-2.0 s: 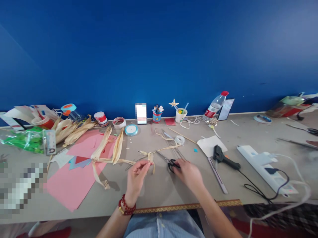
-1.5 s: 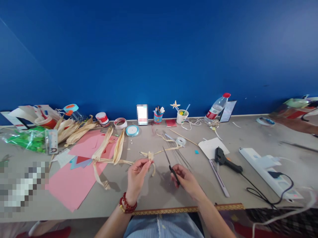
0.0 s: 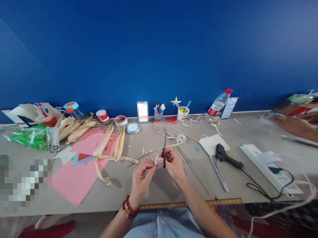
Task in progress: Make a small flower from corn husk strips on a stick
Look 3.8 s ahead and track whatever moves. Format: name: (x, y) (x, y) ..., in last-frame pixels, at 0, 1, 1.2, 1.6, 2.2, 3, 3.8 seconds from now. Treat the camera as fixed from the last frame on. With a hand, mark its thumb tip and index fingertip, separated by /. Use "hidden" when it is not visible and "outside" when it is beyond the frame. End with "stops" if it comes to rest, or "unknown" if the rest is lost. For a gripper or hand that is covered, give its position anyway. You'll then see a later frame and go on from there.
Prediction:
black-handled scissors: (164, 152) (159, 173) stops
right hand: (158, 159)/(164, 156) (156, 178)/(162, 181) (157, 176)/(161, 182) (157, 176)/(161, 181) (157, 176)/(162, 182) (156, 177)/(162, 183) (158, 176)/(165, 182)

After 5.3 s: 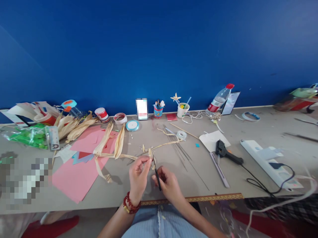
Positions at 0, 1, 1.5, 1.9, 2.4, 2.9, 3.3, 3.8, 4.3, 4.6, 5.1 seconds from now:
small corn husk flower on a stick: (151, 154) (151, 154) (151, 154) (150, 154) (151, 154) (154, 159) (158, 160) (156, 158) (154, 157) (153, 154) (150, 152)
black-handled scissors: (156, 171) (156, 171) (156, 171) (157, 169) (170, 161) (166, 155) (165, 156) (163, 156) (163, 154) (166, 164) (167, 173)
left hand: (150, 160)/(150, 160) (150, 161)/(150, 161) (149, 161)/(150, 161) (149, 161)/(150, 160) (150, 161)/(151, 160) (153, 164)/(154, 164) (157, 166)/(158, 166) (156, 165)/(153, 160) (152, 163)/(151, 160) (151, 162)/(151, 161) (148, 158)/(150, 159)
right hand: (152, 176)/(160, 180) (152, 175)/(158, 179) (152, 174)/(160, 180) (155, 172)/(161, 178) (168, 166)/(175, 169) (158, 163)/(164, 160) (160, 162)/(167, 157) (163, 169)/(167, 161) (161, 167)/(166, 159) (163, 172)/(169, 170) (167, 179)/(172, 179)

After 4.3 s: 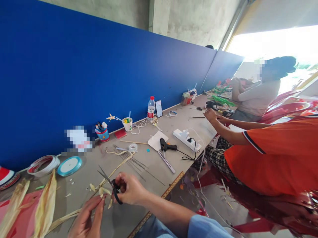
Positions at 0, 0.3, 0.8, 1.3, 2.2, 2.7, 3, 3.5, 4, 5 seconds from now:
small corn husk flower on a stick: (102, 192) (97, 192) (91, 194) (89, 194) (89, 193) (89, 193) (90, 193) (90, 193) (91, 193) (101, 197)
black-handled scissors: (112, 183) (115, 193) (116, 204) (116, 207) (117, 207) (118, 207) (118, 207) (119, 204) (126, 181) hidden
left hand: (100, 204)/(99, 199) (95, 205)/(97, 202) (90, 203)/(93, 202) (86, 204)/(90, 203) (86, 203)/(91, 203) (86, 204)/(90, 204) (87, 203)/(91, 203) (86, 203)/(91, 202) (90, 202)/(93, 200) (94, 206)/(97, 204)
right hand: (113, 200)/(117, 186) (113, 206)/(123, 195) (117, 211)/(127, 204) (118, 215)/(130, 206) (118, 216)/(131, 208) (118, 216)/(130, 208) (119, 215)/(131, 208) (119, 214)/(132, 205) (131, 185)/(135, 180) (101, 202)/(110, 202)

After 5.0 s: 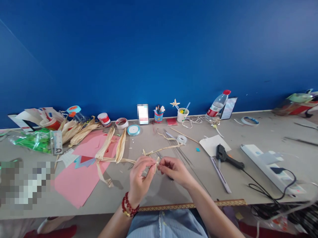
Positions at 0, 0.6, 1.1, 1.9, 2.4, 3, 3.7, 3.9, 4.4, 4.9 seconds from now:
left hand: (152, 166)/(155, 166) (153, 166)/(155, 166) (156, 164)/(156, 166) (158, 169)/(157, 172) (159, 169)/(157, 173) (156, 167)/(158, 170) (154, 166)/(155, 168) (153, 166)/(154, 167) (155, 165)/(156, 166) (153, 162)/(155, 167)
right hand: (157, 167)/(162, 171) (157, 167)/(161, 169) (162, 162)/(164, 164) (162, 167)/(162, 167) (162, 167)/(162, 166) (161, 162)/(164, 168) (168, 158)/(170, 165) (173, 159)/(174, 165) (227, 161)/(226, 153) unknown

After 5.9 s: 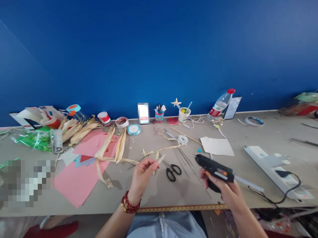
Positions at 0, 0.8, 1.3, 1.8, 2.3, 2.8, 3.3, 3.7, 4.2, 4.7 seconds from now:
small corn husk flower on a stick: (158, 159) (158, 160) (158, 160) (157, 162) (156, 160) (155, 159) (157, 162) (162, 168) stops
black hot glue gun: (216, 170) (175, 178) (177, 176) (177, 176) (177, 180) (217, 157) (227, 156) stops
left hand: (156, 162)/(157, 167) (155, 164)/(156, 167) (155, 165)/(155, 168) (155, 166)/(155, 168) (154, 164)/(155, 168) (153, 164)/(153, 167) (154, 165)/(155, 170) (160, 171)/(159, 176) (160, 172)/(159, 176) (160, 170)/(159, 173)
right hand: (207, 173)/(202, 175) (175, 183)/(174, 180) (178, 181)/(178, 182) (178, 180)/(179, 182) (177, 184)/(175, 182) (213, 162)/(213, 158) (231, 161)/(229, 154) (171, 167)/(166, 159) (167, 169)/(167, 170) (168, 167)/(167, 170)

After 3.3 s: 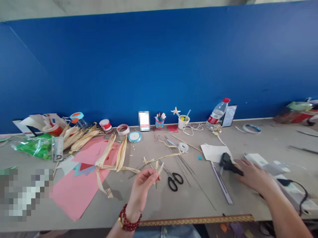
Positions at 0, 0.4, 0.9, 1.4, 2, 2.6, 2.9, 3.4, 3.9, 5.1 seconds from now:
small corn husk flower on a stick: (158, 169) (164, 175) (163, 176) (163, 174) (164, 173) (163, 172) (163, 171) stops
left hand: (156, 173)/(157, 179) (163, 178)/(161, 184) (162, 180)/(161, 184) (162, 178)/(162, 181) (162, 179)/(161, 181) (161, 178)/(161, 181) stops
right hand: (232, 168)/(230, 161) (173, 174)/(168, 166) (170, 177)/(169, 178) (170, 175)/(170, 177) (170, 172)/(169, 175) (169, 173)/(169, 174) (167, 176)/(169, 176) (163, 177)/(164, 180) stops

